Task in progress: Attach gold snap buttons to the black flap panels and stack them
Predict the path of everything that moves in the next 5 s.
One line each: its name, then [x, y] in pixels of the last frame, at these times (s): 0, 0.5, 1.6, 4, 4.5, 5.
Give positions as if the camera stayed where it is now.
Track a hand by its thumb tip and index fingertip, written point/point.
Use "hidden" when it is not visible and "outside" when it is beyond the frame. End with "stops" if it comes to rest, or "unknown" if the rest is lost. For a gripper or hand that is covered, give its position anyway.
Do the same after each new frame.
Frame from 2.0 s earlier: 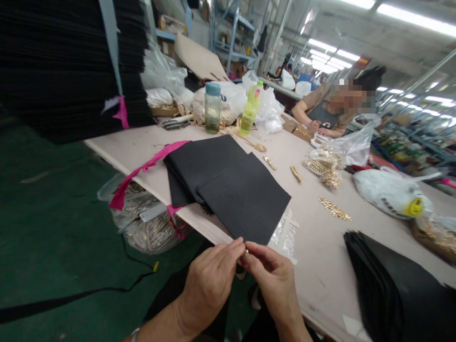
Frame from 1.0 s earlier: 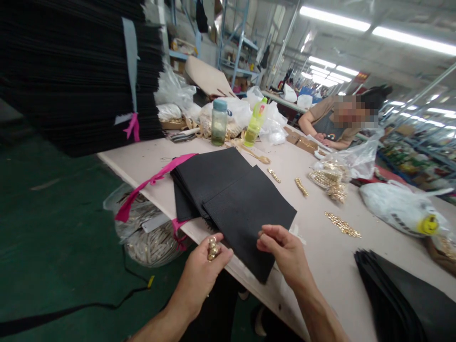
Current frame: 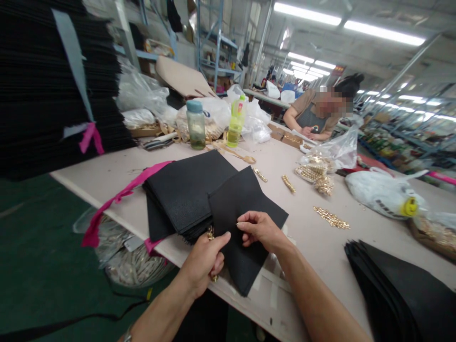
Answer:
black flap panel: [246, 219] [242, 223] [243, 252] [300, 246] [286, 251] [276, 256]
strip of gold snap buttons: [211, 237] [204, 237] hidden [275, 277] [276, 294] [276, 309]
small gold snap button: [237, 224] [238, 227] [263, 250] hidden hidden hidden
left hand: [236, 232]/[229, 239] [229, 230]/[220, 237] [246, 249]/[230, 281] [261, 262]/[288, 240] unknown
right hand: [236, 225]/[239, 223] [238, 228]/[240, 226] [263, 252]/[263, 254] unknown

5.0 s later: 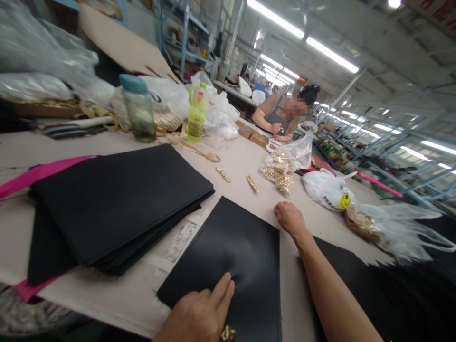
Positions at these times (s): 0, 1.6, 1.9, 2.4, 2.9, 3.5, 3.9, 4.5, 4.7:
black flap panel: [232, 269] [232, 258] [229, 273] [231, 270] [228, 267] [224, 262] [231, 269] [327, 310] [383, 334]
strip of gold snap buttons: [227, 333] hidden [229, 336] [231, 338] [233, 340] [228, 333] [227, 323] outside outside
small gold snap cap: hidden hidden [249, 249] [232, 280] [231, 281] [230, 278] [233, 274] hidden hidden
left hand: [218, 320]/[233, 284] [230, 306]/[230, 294] [229, 331]/[233, 290] [226, 323]/[235, 291] [225, 319]/[236, 291] [207, 319]/[233, 291] [219, 315]/[237, 296] outside outside
right hand: [277, 209]/[276, 210] [271, 216]/[269, 218] [247, 253]/[250, 246] [233, 282]/[233, 284] [232, 279]/[234, 282] [235, 274]/[240, 261] [271, 287]/[272, 262] unknown

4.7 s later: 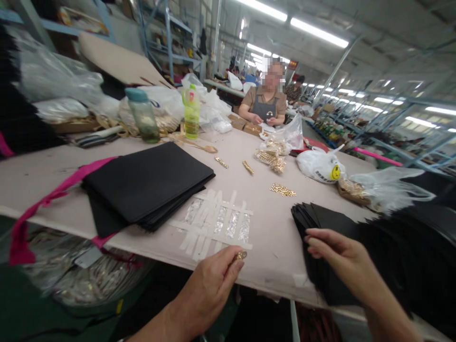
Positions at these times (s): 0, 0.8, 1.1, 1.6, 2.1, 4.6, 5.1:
black flap panel: [151, 179] [151, 179] [147, 183] [158, 235] [172, 237] hidden [229, 231]
strip of gold snap buttons: [241, 256] [134, 256] [62, 259] [87, 262] [114, 276] hidden [229, 264]
left hand: [242, 260]/[246, 266] [148, 243]/[159, 247] [84, 232]/[104, 231] [118, 240]/[125, 237] [139, 246]/[141, 259] unknown
right hand: [313, 242]/[309, 234] [180, 209]/[180, 211] [144, 180]/[141, 184] [154, 233]/[152, 237] [163, 231]/[172, 233] [270, 188]/[266, 189] [257, 203]/[257, 205]

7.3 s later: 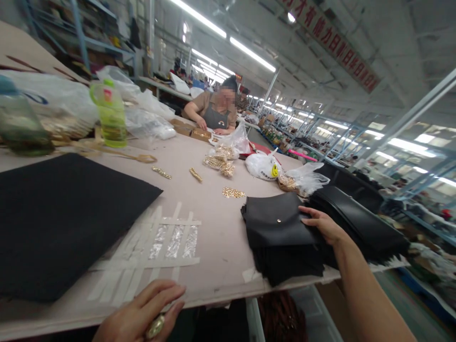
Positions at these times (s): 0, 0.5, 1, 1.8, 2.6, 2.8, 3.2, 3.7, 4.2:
black flap panel: [278, 220] [281, 227] [250, 226] stops
black flap panel: [64, 217] [64, 217] [64, 217] [64, 217] [64, 217] [64, 217] [64, 217] [54, 233] [79, 307]
strip of gold snap buttons: [155, 326] [156, 294] [131, 304] [69, 338] outside outside outside outside outside
left hand: [179, 312]/[184, 293] [163, 300]/[170, 290] [136, 309]/[156, 299] [78, 337]/outside outside outside outside/[82, 341] outside outside
right hand: [301, 221]/[298, 209] [287, 250]/[274, 232] [234, 276]/[223, 261] [83, 327]/outside [99, 329]/outside [101, 324]/outside [76, 320]/[52, 337] [35, 235]/[25, 238] [83, 299]/[72, 313]

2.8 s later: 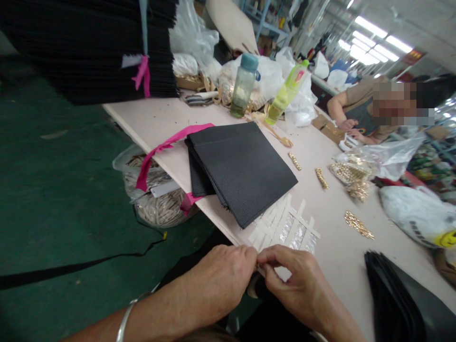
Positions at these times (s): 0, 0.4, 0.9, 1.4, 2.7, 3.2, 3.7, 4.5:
black flap panel: [244, 169] [244, 169] [247, 175] [246, 234] [275, 214] [290, 245] [287, 244] [294, 247]
strip of gold snap buttons: [248, 260] [229, 244] [209, 226] [207, 256] [248, 262] [287, 286] [284, 284] [287, 291]
left hand: [244, 270]/[252, 271] [245, 259]/[250, 262] [227, 221]/[227, 228] [238, 248]/[237, 246] [264, 265]/[283, 231] [273, 270]/[300, 257] [271, 275]/[299, 261] [279, 278]/[300, 260]
right hand: [269, 268]/[256, 268] [264, 254]/[256, 255] [252, 175]/[247, 174] [258, 236]/[251, 239] [291, 223]/[293, 220] [355, 237]/[346, 233] [355, 223]/[351, 226] [357, 228]/[350, 223]

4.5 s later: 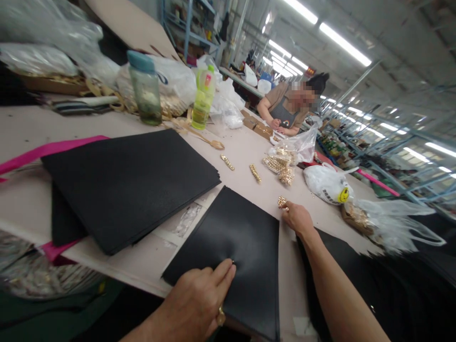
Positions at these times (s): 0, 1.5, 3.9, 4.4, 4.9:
strip of gold snap buttons: [221, 314] [223, 322] hidden hidden [174, 294]
left hand: [211, 304]/[236, 269] [225, 300]/[236, 278] unknown
right hand: [287, 212]/[283, 209] [233, 263]/[234, 268] unknown

